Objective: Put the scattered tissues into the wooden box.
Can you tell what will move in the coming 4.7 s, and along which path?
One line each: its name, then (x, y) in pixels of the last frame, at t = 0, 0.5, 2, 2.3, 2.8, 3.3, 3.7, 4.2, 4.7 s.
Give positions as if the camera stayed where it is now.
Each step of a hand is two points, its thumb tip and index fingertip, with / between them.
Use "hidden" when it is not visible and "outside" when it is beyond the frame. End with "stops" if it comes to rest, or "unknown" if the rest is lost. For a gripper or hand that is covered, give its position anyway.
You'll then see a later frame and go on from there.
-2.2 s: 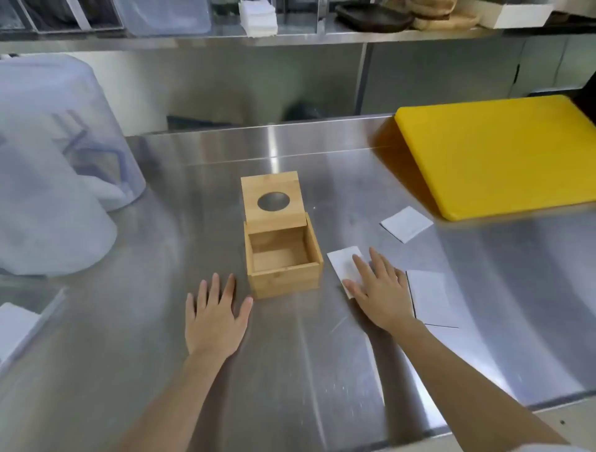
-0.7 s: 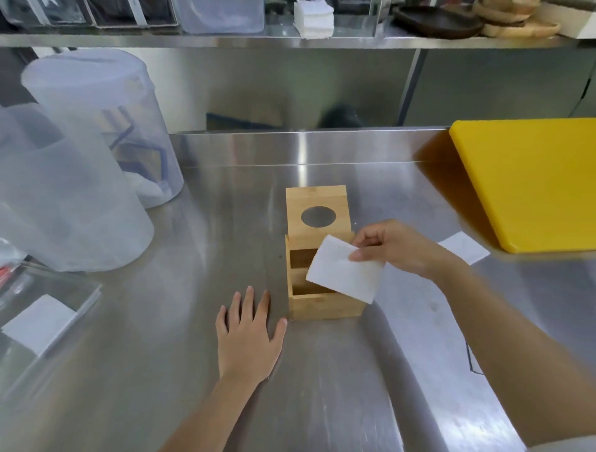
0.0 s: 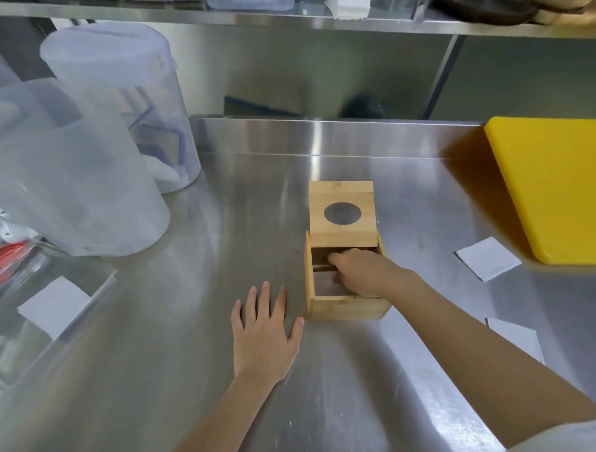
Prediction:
white folded tissue: (517, 340) (517, 340) (431, 298) (377, 272) (337, 281) (329, 284) (340, 284) stops
white folded tissue: (488, 258) (488, 258) (488, 258) (488, 258) (488, 258) (488, 258) (488, 258) (472, 258) (450, 278)
left hand: (297, 319)/(281, 300) (298, 313)/(282, 286) (296, 314)/(281, 287) (298, 316)/(281, 290) (296, 316)/(280, 293) (296, 316)/(280, 294) (295, 318)/(277, 301) stops
right hand: (335, 274)/(335, 275) (376, 253)/(369, 252) (437, 277)/(436, 280) (384, 245)/(379, 250) (348, 270)/(341, 278) (329, 278)/(328, 274) (429, 239)/(421, 236) (468, 269)/(471, 278) (451, 281)/(470, 279)

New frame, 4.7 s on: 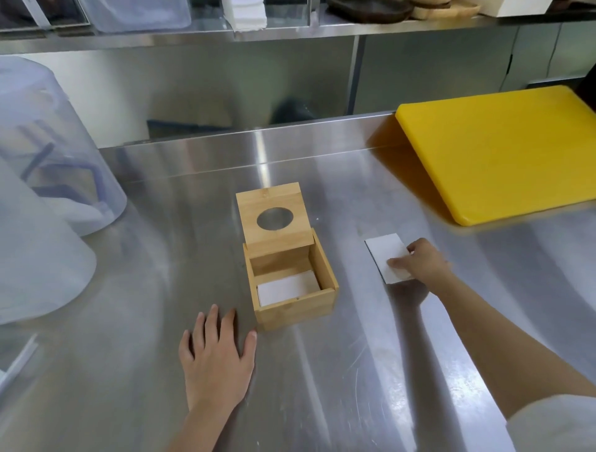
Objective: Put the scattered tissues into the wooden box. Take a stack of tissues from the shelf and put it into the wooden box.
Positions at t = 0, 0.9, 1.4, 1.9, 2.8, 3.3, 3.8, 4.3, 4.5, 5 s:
white folded tissue: (390, 257) (366, 242) (298, 279) (276, 290) (269, 293) (288, 289) stops
left hand: (249, 334)/(230, 322) (250, 333)/(230, 320) (249, 334)/(231, 321) (249, 333)/(232, 321) (250, 332)/(232, 320) (239, 308)/(228, 298) (187, 6)/(192, 8) outside outside outside/(236, 3)
right hand: (390, 260)/(407, 254) (383, 235)/(370, 235) (306, 258)/(303, 267) (296, 280)/(294, 290) (287, 291)/(275, 299) (271, 253)/(260, 240) (290, 19)/(280, 20) outside outside/(274, 2) outside/(252, 19)

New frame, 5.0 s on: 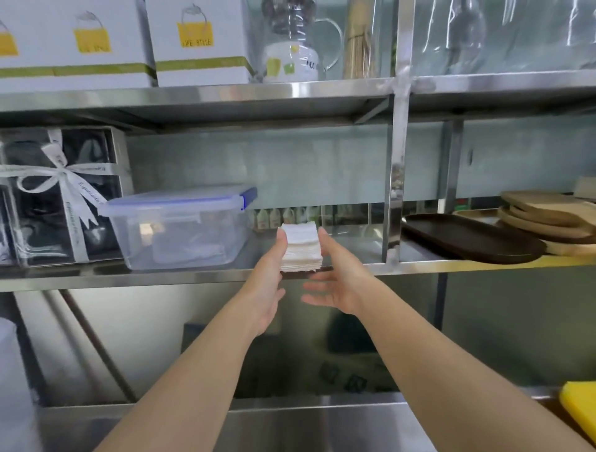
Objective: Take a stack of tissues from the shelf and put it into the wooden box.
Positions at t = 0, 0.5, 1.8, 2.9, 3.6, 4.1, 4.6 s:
stack of white tissues: (301, 247) (310, 254) (373, 416) hidden hidden hidden hidden
left hand: (284, 228)/(289, 242) (257, 250)/(279, 273) (351, 434)/(361, 433) unknown
right hand: (314, 230)/(309, 255) (324, 252)/(327, 255) (428, 382)/(426, 401) unknown

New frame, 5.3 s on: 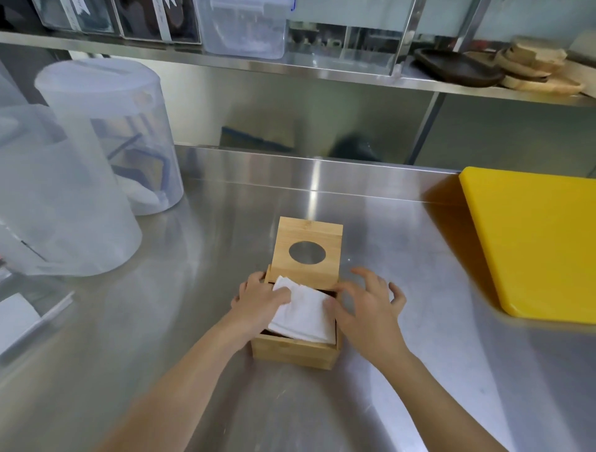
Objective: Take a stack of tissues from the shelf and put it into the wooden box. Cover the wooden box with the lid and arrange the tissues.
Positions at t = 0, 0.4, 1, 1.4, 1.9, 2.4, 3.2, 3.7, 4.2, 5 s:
stack of white tissues: (303, 312) (291, 316) (291, 319) (293, 320) (291, 320) (287, 314) stops
wooden lid with oval hole: (306, 253) (306, 253) (306, 253) (306, 253) (306, 253) (300, 252) (301, 276) (296, 305) stops
left hand: (289, 293)/(281, 285) (271, 306)/(268, 309) (281, 321)/(276, 317) (272, 323)/(274, 320) (275, 317)/(283, 315) (272, 271)/(279, 253) (269, 270)/(283, 282) (272, 317)/(275, 264) (314, 345)/(282, 265) (316, 336)/(291, 267)
right hand: (330, 295)/(330, 286) (311, 323)/(303, 329) (313, 318)/(316, 322) (322, 321)/(317, 319) (316, 318)/(312, 322) (328, 285)/(324, 254) (336, 277)/(325, 279) (319, 314)/(309, 283) (312, 300)/(307, 278) (290, 290)/(287, 288)

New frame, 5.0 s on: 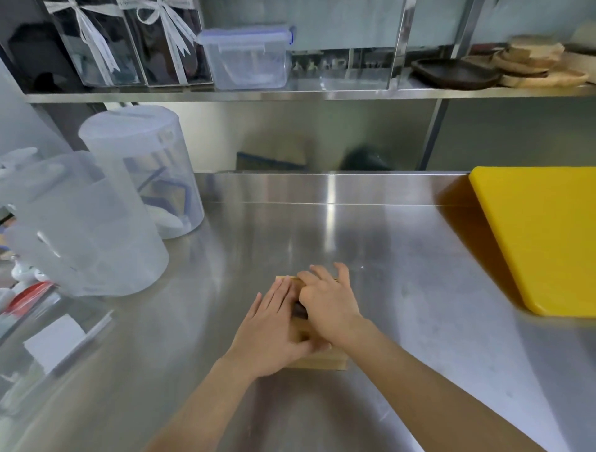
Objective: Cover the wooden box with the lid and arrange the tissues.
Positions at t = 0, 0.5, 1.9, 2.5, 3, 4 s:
stack of white tissues: (298, 313) (301, 313) (307, 305) (302, 303) stops
left hand: (329, 340)/(303, 276) (328, 337)/(302, 280) (302, 307)/(293, 307) (284, 291)/(284, 291) (285, 289)/(282, 300) (280, 279)/(283, 291)
right hand: (304, 297)/(301, 296) (306, 299)/(306, 306) (321, 295)/(322, 296) (314, 291)/(317, 293) (323, 287)/(325, 290) (326, 287)/(330, 292)

